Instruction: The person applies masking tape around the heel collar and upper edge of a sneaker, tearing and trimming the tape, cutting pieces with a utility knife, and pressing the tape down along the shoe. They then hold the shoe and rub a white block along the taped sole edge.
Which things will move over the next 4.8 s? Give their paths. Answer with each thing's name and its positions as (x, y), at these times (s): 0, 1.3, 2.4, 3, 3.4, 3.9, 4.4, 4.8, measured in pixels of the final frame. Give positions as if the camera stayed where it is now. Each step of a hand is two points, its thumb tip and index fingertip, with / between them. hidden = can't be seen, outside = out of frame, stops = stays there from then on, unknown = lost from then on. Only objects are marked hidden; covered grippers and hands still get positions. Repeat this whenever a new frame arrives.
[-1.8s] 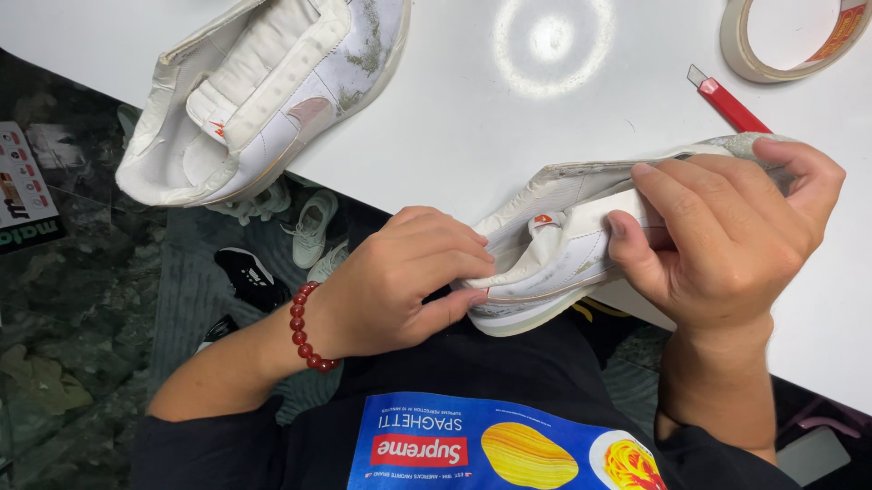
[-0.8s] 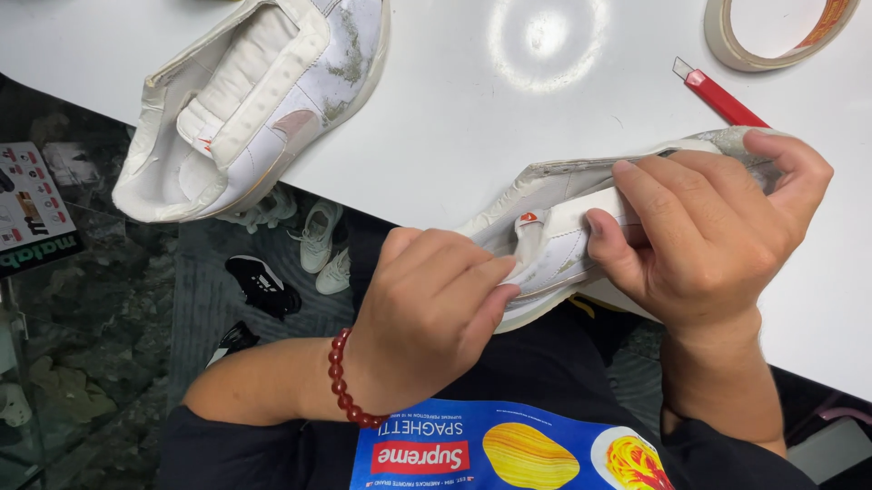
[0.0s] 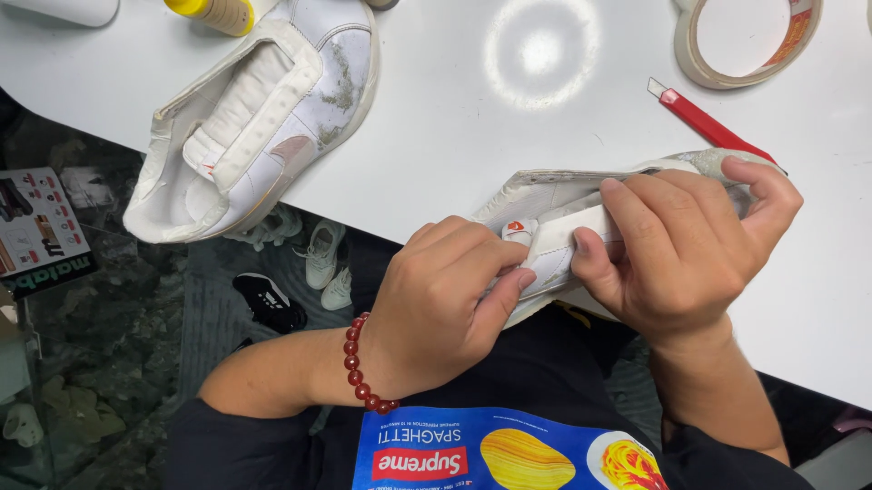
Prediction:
worn white sneaker with pink swoosh: (565, 238) (559, 252) (547, 292) (567, 91) (566, 116) (578, 118) (583, 119) (592, 109)
left hand: (529, 280)/(520, 263) (474, 241)/(499, 227) (589, 214)/(519, 199) outside (530, 32)/outside (548, 71)/outside (557, 122)/outside (567, 93)/outside
right hand: (574, 215)/(606, 193) (617, 210)/(599, 187) (624, 271)/(598, 258) (677, 159)/(648, 131) (667, 135)/(649, 132) (682, 135)/(658, 138) (680, 146)/(668, 151) (668, 152)/(671, 133)

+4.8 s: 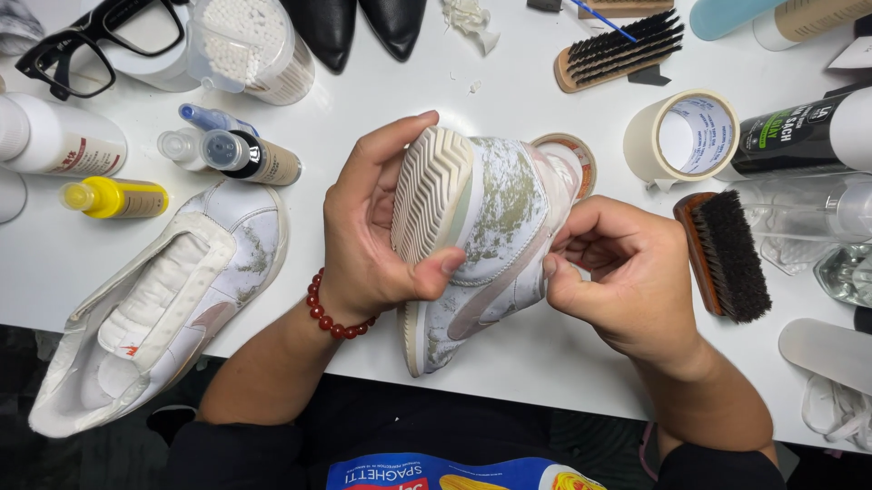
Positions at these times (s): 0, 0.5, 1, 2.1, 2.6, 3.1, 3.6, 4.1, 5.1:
worn white sneaker with pink swoosh: (484, 245) (475, 249) (478, 244) (466, 249) (465, 243) (459, 247) (460, 239) stops
left hand: (462, 253)/(427, 129) (447, 235)/(420, 120) (464, 247)/(421, 134) (439, 214)/(416, 114) (442, 206)/(410, 110) (421, 188)/(410, 105) (425, 189)/(401, 104) (426, 188)/(398, 102) (436, 212)/(398, 110)
right hand: (547, 261)/(547, 245) (550, 269)/(544, 244) (549, 256)/(547, 245) (542, 280)/(535, 255) (537, 278)/(529, 240) (542, 289)/(523, 235) (540, 277)/(526, 227) (541, 266)/(535, 223) (539, 257)/(541, 247)

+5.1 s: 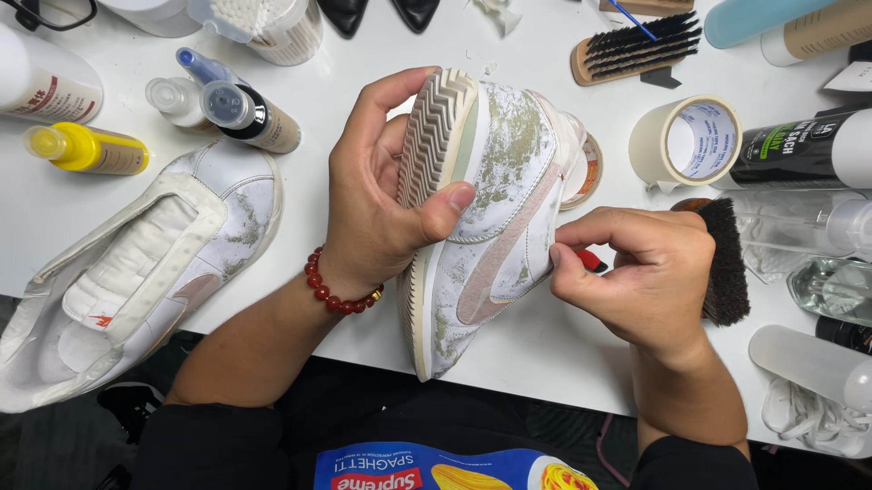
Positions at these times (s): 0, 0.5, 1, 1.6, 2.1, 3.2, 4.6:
worn white sneaker with pink swoosh: (486, 218) (491, 225) (506, 237) (547, 300) (509, 403) (512, 346) (483, 309)
left hand: (466, 187)/(430, 78) (475, 204)/(441, 86) (483, 236)/(454, 98) (496, 358)/(478, 206) (503, 452)/(484, 475) (502, 430)/(498, 467) (489, 422)/(478, 442)
right hand: (557, 242)/(561, 232) (557, 237)/(557, 227) (581, 226)/(567, 216) (656, 303)/(584, 249) (603, 405)/(565, 369) (563, 410)/(538, 401) (511, 419)/(527, 397)

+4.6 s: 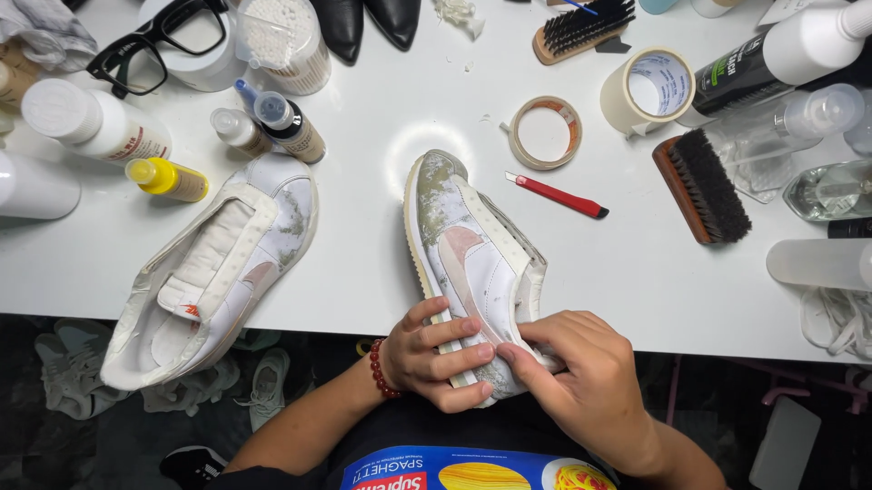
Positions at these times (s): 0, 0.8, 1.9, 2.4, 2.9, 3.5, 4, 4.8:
worn white sneaker with pink swoosh: (473, 272) (477, 269) (486, 277) (499, 248) (448, 196) (460, 221) (475, 222) (435, 159)
thin masking tape roll with orange core: (545, 132) (545, 132) (545, 132) (545, 132) (545, 132) (565, 117) (590, 122) (590, 145)
left hand: (497, 380)/(485, 386) (511, 380)/(504, 390) (513, 381)/(508, 392) (395, 361)/(410, 192) (404, 126)/(395, 62) (430, 139)/(429, 90) (443, 184)/(438, 89) (458, 236)/(313, 100)
right hand: (507, 356)/(518, 336) (514, 331)/(521, 320) (540, 276)/(523, 308) (534, 290)/(542, 310) (593, 136)/(587, 134) (543, 152)/(550, 147) (599, 138)/(592, 137) (593, 143)/(609, 139)

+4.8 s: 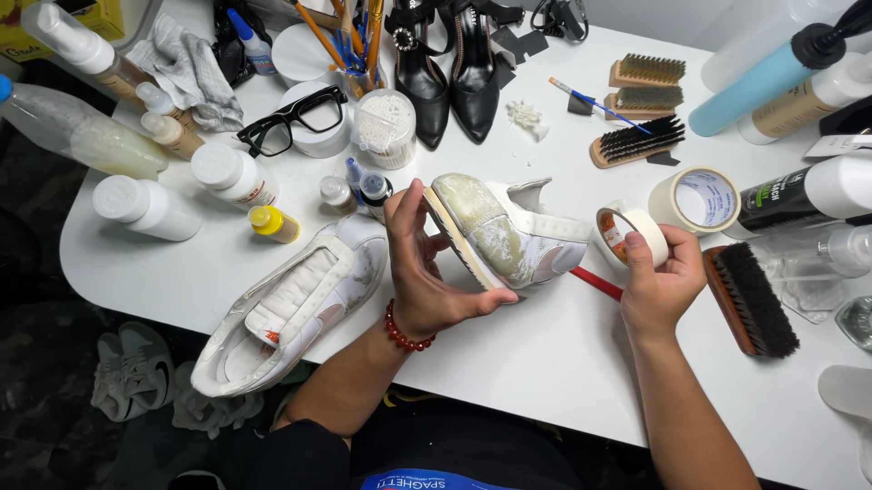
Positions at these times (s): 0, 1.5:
worn white sneaker with pink swoosh: (504, 234) (543, 259)
thin masking tape roll with orange core: (631, 235) (595, 399)
left hand: (515, 300)/(418, 181) (534, 354)/(499, 312)
right hand: (633, 235)/(648, 232) (580, 413)/(604, 377)

